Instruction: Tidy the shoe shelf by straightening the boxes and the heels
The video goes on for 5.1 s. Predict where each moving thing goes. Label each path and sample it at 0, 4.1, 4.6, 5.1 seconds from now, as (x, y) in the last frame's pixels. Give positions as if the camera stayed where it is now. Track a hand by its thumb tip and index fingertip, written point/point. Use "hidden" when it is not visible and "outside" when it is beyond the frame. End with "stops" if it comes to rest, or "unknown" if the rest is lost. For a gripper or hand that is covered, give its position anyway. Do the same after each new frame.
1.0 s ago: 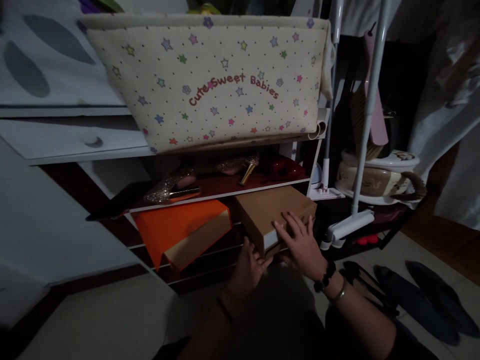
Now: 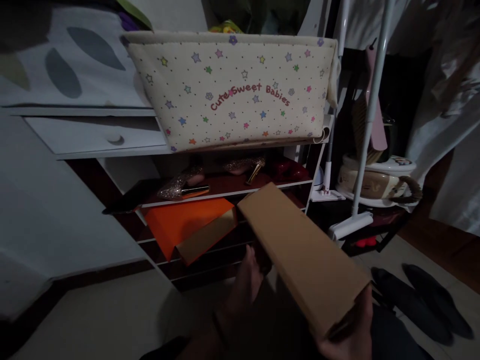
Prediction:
brown cardboard shoe box: (301, 256) (266, 208) stops
orange shoe box: (191, 228) (186, 236) (173, 292) (202, 275)
right hand: (313, 316)/(358, 281) (177, 287)/(152, 287) outside/(204, 310) (245, 293)/(256, 254)

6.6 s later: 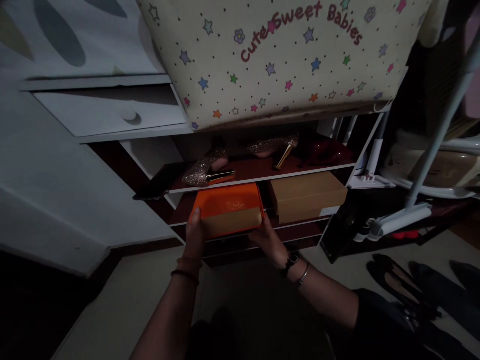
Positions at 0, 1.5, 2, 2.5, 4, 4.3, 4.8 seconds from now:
glittery gold high heel: (205, 170) (204, 169) (212, 156) (224, 152) (228, 154) stops
glittery gold high heel: (275, 148) (274, 147) (249, 158) (257, 149) stops
dark red high heel: (315, 150) (315, 150) (315, 150) (315, 150) (319, 145) (305, 142) (284, 146)
dark red high heel: (338, 153) (338, 153) (338, 153) (338, 153) (338, 152) (335, 136) (318, 140)
left hand: (198, 206)/(207, 205) (210, 177)/(191, 171) (232, 161)/(200, 142) (234, 163)/(222, 153) (319, 162)/(313, 137) (306, 157)/(300, 134) (287, 157)/(274, 135)
right hand: (248, 235)/(257, 210) (280, 149)/(287, 139) (242, 174)/(250, 147) (248, 162)/(253, 144) (333, 155)/(339, 150) (326, 148)/(332, 130) (311, 147)/(320, 127)

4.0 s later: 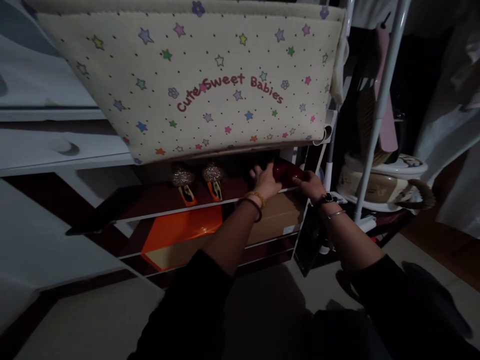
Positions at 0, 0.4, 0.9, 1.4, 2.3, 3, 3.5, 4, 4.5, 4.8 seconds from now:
dark red high heel: (276, 171) (264, 168) (244, 173) hidden hidden (249, 172) (249, 173) stops
dark red high heel: (295, 176) (289, 164) (275, 167) (273, 170) (270, 172) stops
left hand: (278, 186)/(273, 163) (267, 181)/(262, 159) (248, 182)/(236, 161) unknown
right hand: (291, 179)/(297, 174) (282, 174)/(287, 158) (269, 173)/(277, 155) (266, 179)/(272, 158) (267, 185)/(273, 162) (267, 185)/(273, 163) (265, 186)/(278, 163) (262, 232)/(268, 214) (255, 267)/(267, 202) (274, 312)/(284, 210)

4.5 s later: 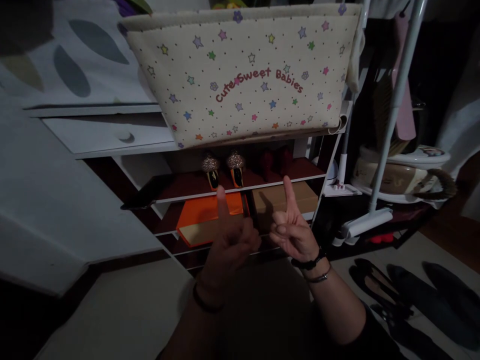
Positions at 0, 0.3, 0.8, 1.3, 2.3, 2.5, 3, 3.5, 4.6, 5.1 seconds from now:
brown cardboard shoe box: (281, 204) (281, 204) (281, 204) (281, 204) (281, 204) (281, 204) (281, 204) (281, 204) (293, 211) (318, 255)
left hand: (253, 243)/(222, 191) (240, 293)/(206, 207) (240, 293)/(210, 209) (268, 258)/(257, 272) unknown
right hand: (277, 230)/(285, 182) (294, 259)/(301, 186) (297, 264)/(303, 188) (267, 236)/(285, 251) (271, 290)/(267, 300) (272, 292)/(267, 300) (269, 283)/(263, 286) (267, 251)/(266, 257) (298, 246)/(288, 235) (335, 303)/(359, 281)

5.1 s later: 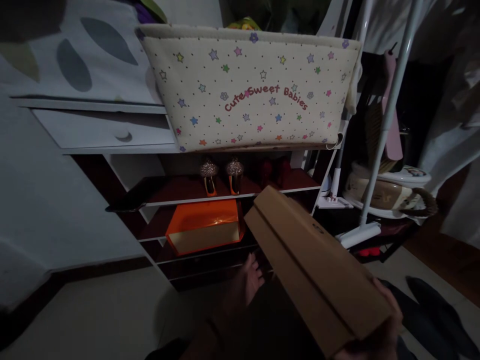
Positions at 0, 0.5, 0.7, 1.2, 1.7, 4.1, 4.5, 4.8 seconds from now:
brown cardboard shoe box: (313, 268) (309, 263) (303, 254) (291, 234) (274, 217) stops
orange shoe box: (205, 225) (205, 225) (205, 225) (205, 225) (205, 225) (204, 237) (198, 232) (199, 230)
left hand: (249, 251)/(259, 247) (256, 258)/(255, 244) (256, 257)/(259, 243) (255, 258)/(261, 245) (227, 254)/(232, 248) unknown
right hand: (330, 319)/(354, 295) (349, 286)/(342, 275) (350, 274)/(338, 266) (332, 239)/(321, 240) (319, 228)/(328, 221) (222, 257)/(229, 246) (246, 220)/(233, 210) (271, 177)/(270, 161)

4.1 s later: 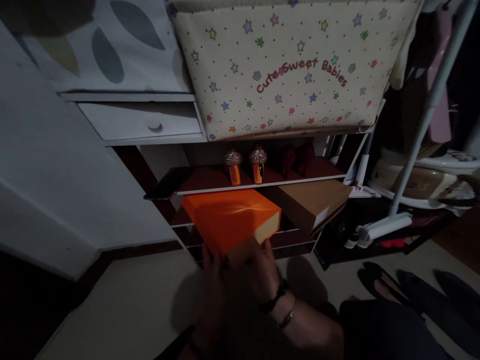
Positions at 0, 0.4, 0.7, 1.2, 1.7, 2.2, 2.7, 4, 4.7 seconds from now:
orange shoe box: (233, 222) (226, 217) (227, 216) (225, 216) (225, 217) (225, 216) (221, 219) (226, 215) (226, 216)
glittery gold high heel: (233, 163) (233, 163) (233, 163) (233, 163) (233, 163) (233, 163) (221, 167) (233, 174) (233, 174)
glittery gold high heel: (258, 161) (258, 161) (258, 161) (258, 161) (270, 160) (289, 156) (279, 158) (265, 159) (262, 160)
dark red high heel: (306, 158) (306, 158) (313, 150) (333, 163) stops
right hand: (251, 241)/(255, 232) (275, 206)/(262, 197) (296, 164)/(294, 148) (297, 174)/(293, 154) (278, 167)/(281, 149) (260, 171)/(260, 152) (233, 171)/(218, 160) (273, 185)/(275, 158) (280, 199)/(274, 186)

